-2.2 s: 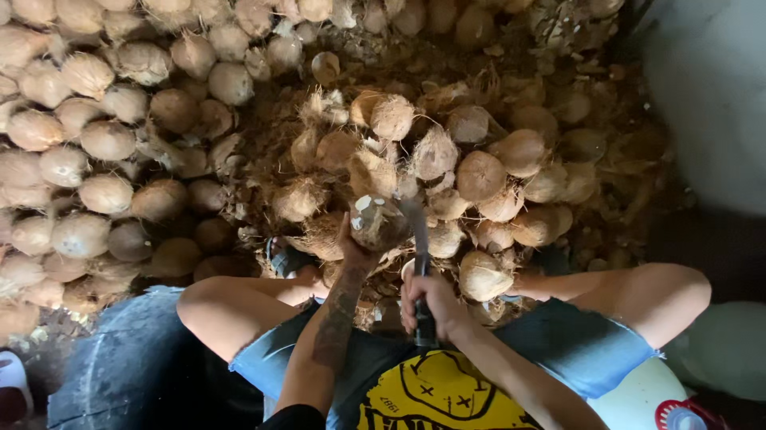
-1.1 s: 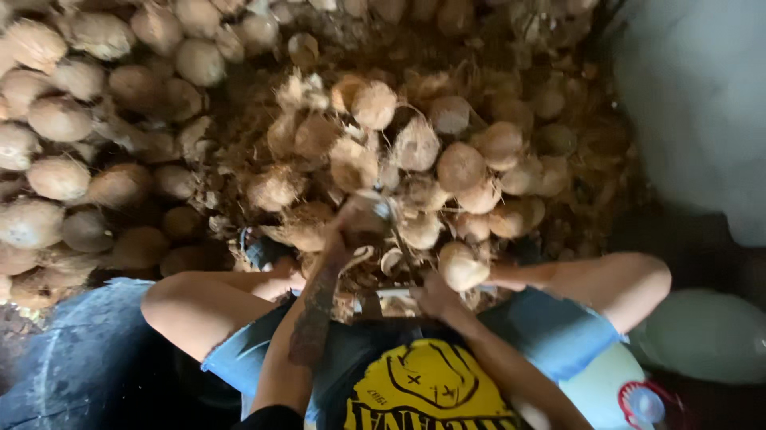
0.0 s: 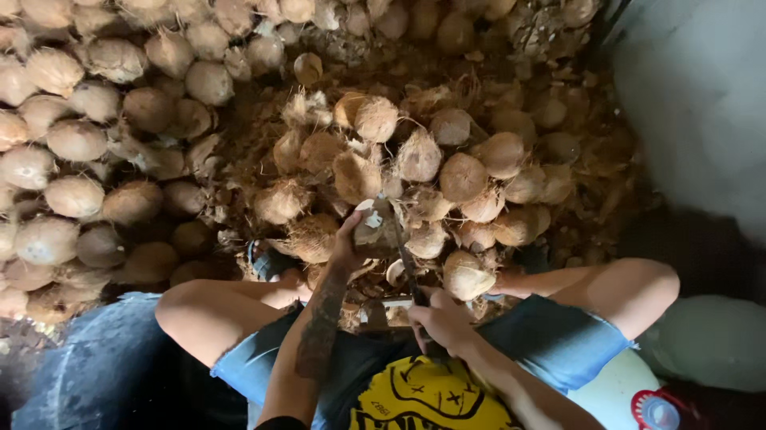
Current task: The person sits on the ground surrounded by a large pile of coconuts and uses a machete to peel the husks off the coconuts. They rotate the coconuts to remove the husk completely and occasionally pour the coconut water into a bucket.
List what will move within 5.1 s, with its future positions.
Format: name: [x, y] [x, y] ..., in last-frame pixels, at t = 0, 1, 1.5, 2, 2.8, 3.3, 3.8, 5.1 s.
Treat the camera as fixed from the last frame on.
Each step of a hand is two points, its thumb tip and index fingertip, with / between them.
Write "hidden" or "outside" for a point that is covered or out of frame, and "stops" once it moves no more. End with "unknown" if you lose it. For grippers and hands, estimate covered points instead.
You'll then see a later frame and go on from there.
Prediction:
partly shelled coconut: [377, 228] [369, 233] [363, 235] [364, 236] [354, 225] [368, 241] [364, 234] [356, 228]
machete with black handle: [408, 269] [431, 266] [438, 270] [418, 259] [437, 256] [425, 285] [407, 261] [400, 259]
left hand: [363, 220]/[381, 215] [346, 214]/[358, 217] [332, 213]/[357, 218] [347, 217]/[364, 223] [324, 213]/[354, 208] [356, 224]/[372, 229] [342, 219]/[361, 222] [326, 222]/[352, 215]
right hand: [405, 324]/[422, 334] [423, 295]/[431, 303] [425, 302]/[437, 303] [428, 302]/[435, 286] [435, 298]/[437, 304] [421, 322]/[426, 326] [419, 309]/[436, 319] [406, 307]/[425, 320]

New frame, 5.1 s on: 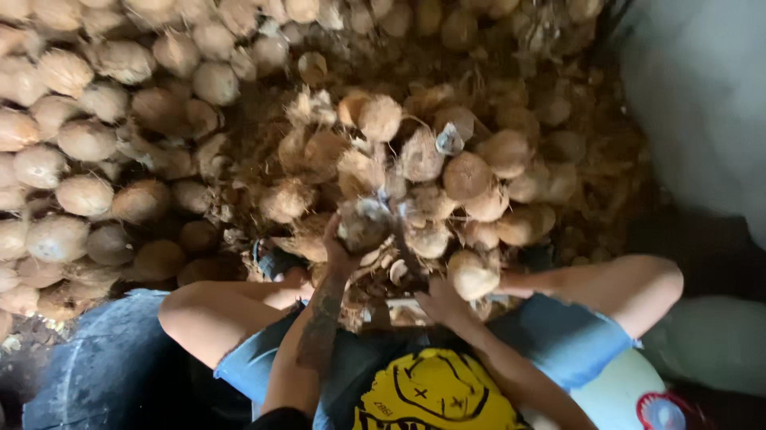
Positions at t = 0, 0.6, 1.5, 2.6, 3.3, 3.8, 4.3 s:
partly shelled coconut: [364, 225] [367, 222] [370, 226] [375, 232] [381, 230] [380, 237] [374, 225]
machete with black handle: [408, 254] [497, 228] [407, 253] [531, 248] [410, 242] [424, 274] [412, 255]
left hand: [334, 218]/[360, 211] [336, 213]/[358, 205] [339, 213]/[359, 219] [345, 212]/[374, 216] [362, 213]/[385, 216] [360, 210]/[379, 215] [351, 206]/[373, 211]
right hand: [414, 302]/[433, 315] [449, 287]/[453, 304] [412, 309]/[416, 316] [456, 310]/[462, 320] [396, 297]/[411, 305] [426, 311]/[444, 310] [420, 318]/[425, 319]

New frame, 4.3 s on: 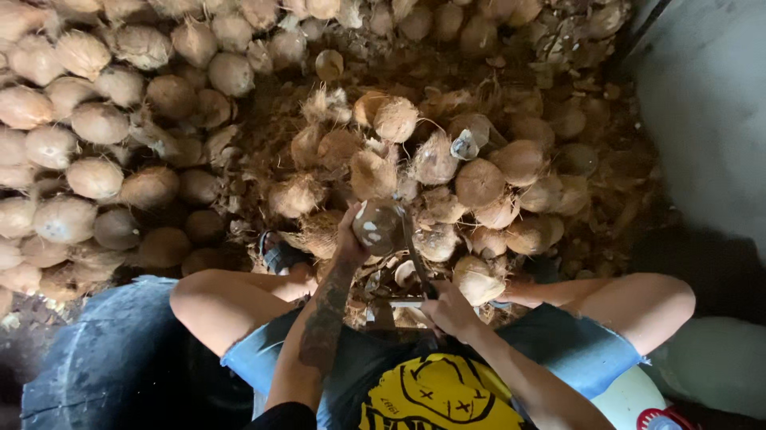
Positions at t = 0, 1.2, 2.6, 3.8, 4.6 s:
machete with black handle: [418, 259] [481, 251] [412, 255] [446, 255] [438, 260]
left hand: [360, 206]/[380, 212] [354, 208]/[378, 214] [358, 206]/[375, 214] [336, 207]/[366, 199] [365, 212]/[384, 207]
right hand: [422, 323]/[427, 324] [430, 295]/[429, 298] [416, 302]/[419, 297] [436, 296]/[437, 313] [428, 309]/[428, 327]

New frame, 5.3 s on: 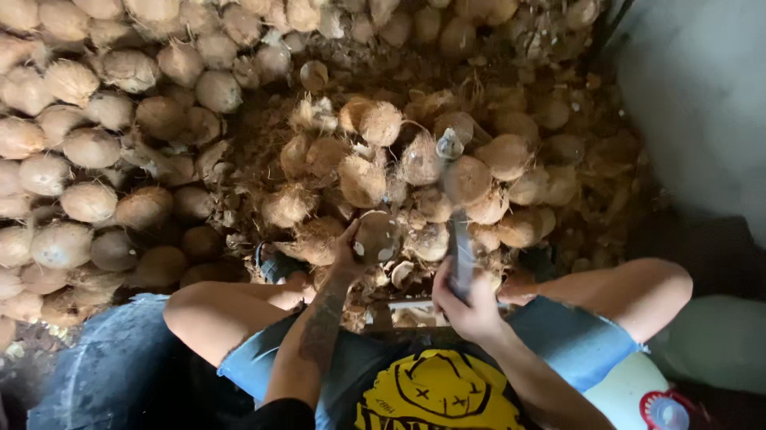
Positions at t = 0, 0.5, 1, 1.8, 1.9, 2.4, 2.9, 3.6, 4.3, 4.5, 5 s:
machete with black handle: [460, 239] [405, 259] [409, 259] [428, 283] [416, 271] [453, 252] [419, 258] [418, 258] [423, 254] [395, 265] [392, 263]
left hand: [356, 223]/[372, 227] [342, 213]/[372, 211] [350, 217]/[369, 215] [351, 219]/[374, 214] [342, 216]/[368, 206] [336, 214]/[361, 206] [352, 215]/[367, 216] [363, 226]/[376, 224] [365, 213]/[374, 226] [365, 217]/[369, 233] [352, 220]/[368, 225]
right hand: [434, 296]/[434, 313] [415, 314]/[421, 317] [425, 289]/[431, 296] [425, 308]/[438, 312] [418, 320]/[429, 324] [434, 297]/[442, 313] [428, 307]/[443, 321] [442, 307]/[440, 308] [439, 314]/[435, 303] [415, 319]/[424, 306] [400, 317]/[411, 302]

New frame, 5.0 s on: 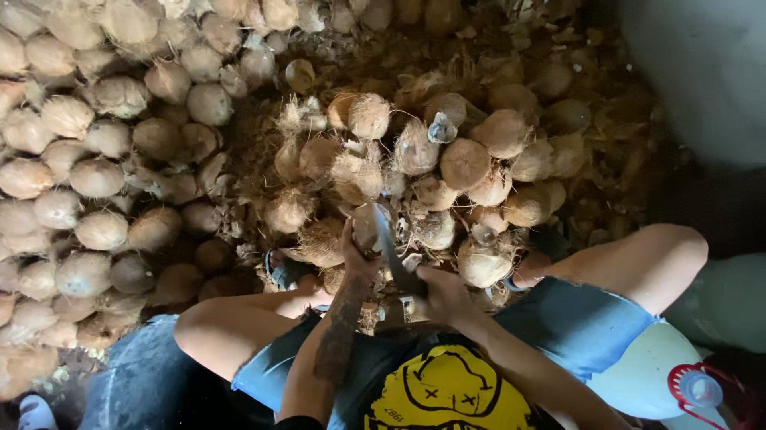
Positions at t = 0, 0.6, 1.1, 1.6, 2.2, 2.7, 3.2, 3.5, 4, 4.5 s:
partly shelled coconut: [373, 229] [368, 226] [370, 231] [368, 232] [366, 215] [379, 226] stops
machete with black handle: [394, 257] [432, 243] [426, 241] [426, 243] [429, 223] [440, 260] [440, 256] [401, 266] [397, 257] [410, 253]
left hand: [351, 216]/[368, 220] [340, 218]/[364, 212] [346, 217]/[361, 217] [340, 210]/[357, 210] [332, 207]/[363, 201] [359, 210]/[374, 214] [352, 210]/[363, 212] [355, 210]/[363, 214] [354, 207]/[366, 211] [352, 213]/[368, 215]
right hand: [406, 312]/[417, 295] [434, 289]/[438, 295] [432, 290]/[444, 304] [430, 295]/[433, 297] [428, 281]/[433, 275] [440, 296]/[445, 296] [434, 285]/[439, 284] [430, 301]/[428, 276] [429, 305]/[428, 281] [421, 300]/[428, 294]

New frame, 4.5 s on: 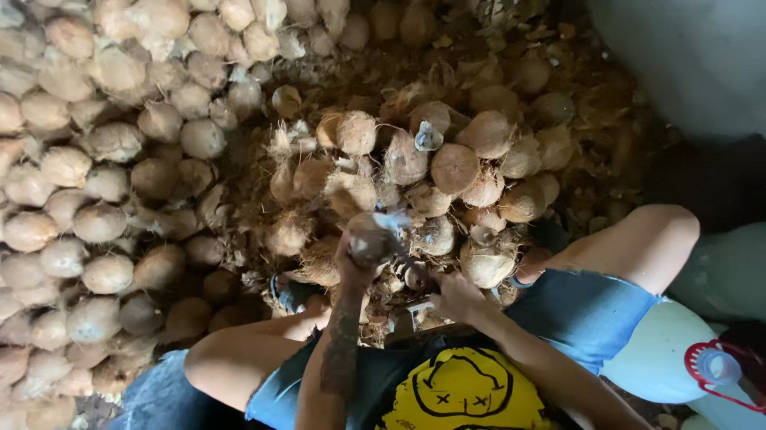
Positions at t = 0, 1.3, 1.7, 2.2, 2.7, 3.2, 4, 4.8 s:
partly shelled coconut: [370, 239] [367, 236] [373, 237] [363, 232] [357, 228] [342, 227] outside outside
machete with black handle: [409, 263] [417, 236] [433, 248] [409, 245] [414, 248] [418, 244] [303, 276] outside
left hand: [347, 230]/[364, 230] [333, 228]/[360, 229] [341, 226]/[357, 215] [335, 230]/[354, 226] [316, 227]/[340, 222] [304, 225]/[324, 226] outside outside
right hand: [425, 308]/[433, 301] [432, 288]/[445, 287] [428, 294]/[441, 294] [414, 297]/[420, 296] [411, 287]/[419, 292] [426, 283]/[430, 288] [344, 317]/[354, 325] outside

